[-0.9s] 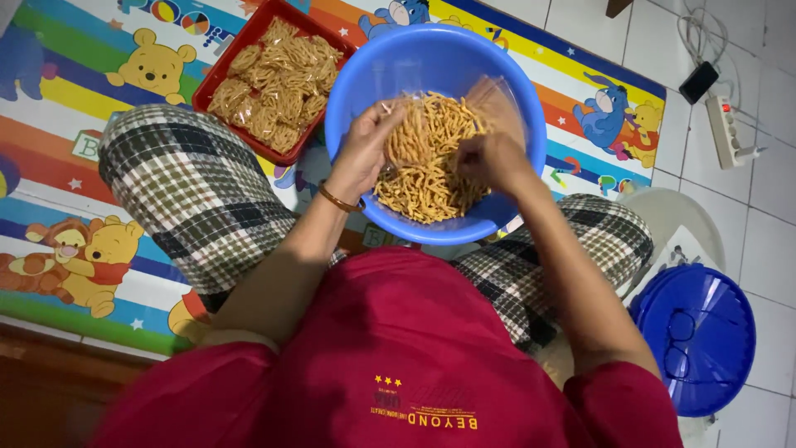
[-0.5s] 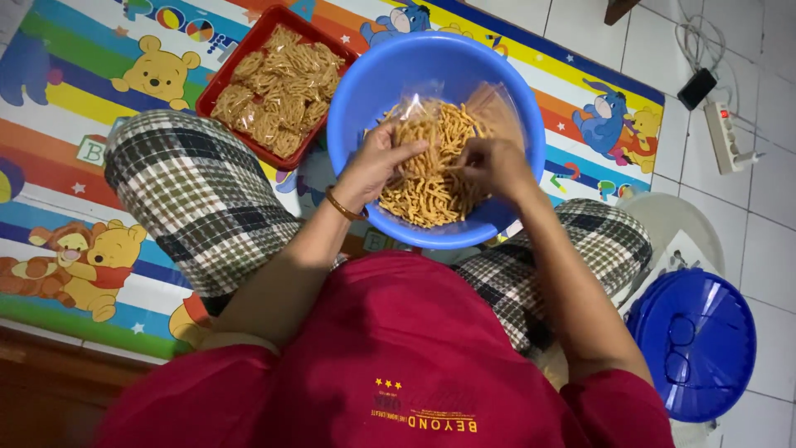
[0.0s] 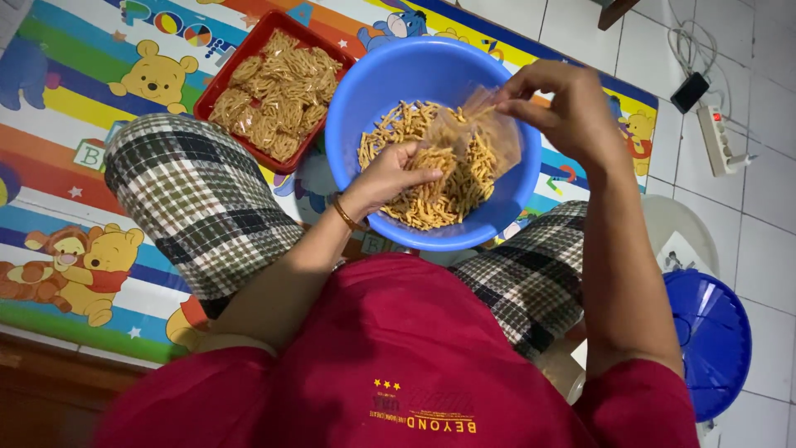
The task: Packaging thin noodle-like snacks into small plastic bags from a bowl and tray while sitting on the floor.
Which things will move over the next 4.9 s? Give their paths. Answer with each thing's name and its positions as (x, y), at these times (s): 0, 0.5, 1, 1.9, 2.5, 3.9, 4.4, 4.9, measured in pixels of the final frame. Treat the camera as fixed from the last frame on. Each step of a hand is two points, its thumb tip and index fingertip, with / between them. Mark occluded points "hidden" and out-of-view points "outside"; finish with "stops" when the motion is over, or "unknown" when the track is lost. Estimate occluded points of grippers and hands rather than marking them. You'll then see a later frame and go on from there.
small clear plastic bag of noodle snacks: (440, 157) (438, 167) (436, 171) (446, 182) (434, 172) (430, 185) (429, 188) (429, 195)
left hand: (436, 177)/(442, 154) (444, 181)/(445, 163) (440, 176)/(444, 166) (438, 164)/(455, 154) (445, 173)/(447, 165) (435, 165)/(444, 163) (433, 151)/(451, 143) (432, 163)/(440, 153)
right hand: (499, 109)/(503, 101) (444, 141)/(450, 130) (445, 123)/(445, 150) (449, 145)/(449, 143) (459, 118)/(460, 122) (456, 138)/(465, 98) (474, 134)/(475, 110) (446, 149)/(451, 147)

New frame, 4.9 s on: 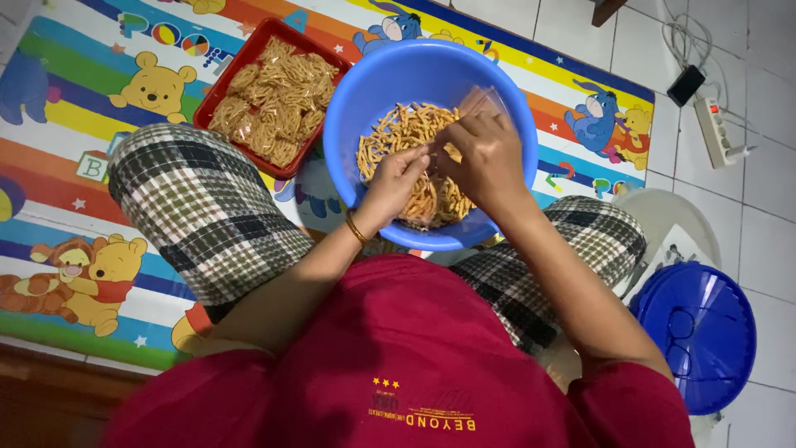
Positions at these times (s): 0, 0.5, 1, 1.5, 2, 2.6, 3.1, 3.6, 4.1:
small clear plastic bag of noodle snacks: (423, 193) (432, 199) (434, 197) (439, 208) (428, 242) (425, 247) (427, 252) (427, 253) (428, 243)
left hand: (424, 162)/(432, 151) (434, 176)/(448, 170) (432, 165)/(454, 153) (436, 172)/(456, 155) (432, 203)/(450, 192) (419, 228)/(426, 215) (423, 234)/(430, 234) (424, 240)/(414, 243) (420, 234)/(417, 199)
right hand: (437, 147)/(442, 144) (461, 159)/(466, 160) (626, 250)/(627, 239) (490, 206)/(499, 175) (442, 214)/(439, 207) (439, 230)/(439, 220) (445, 237)/(443, 235) (450, 241)/(447, 246) (446, 252)/(454, 210)

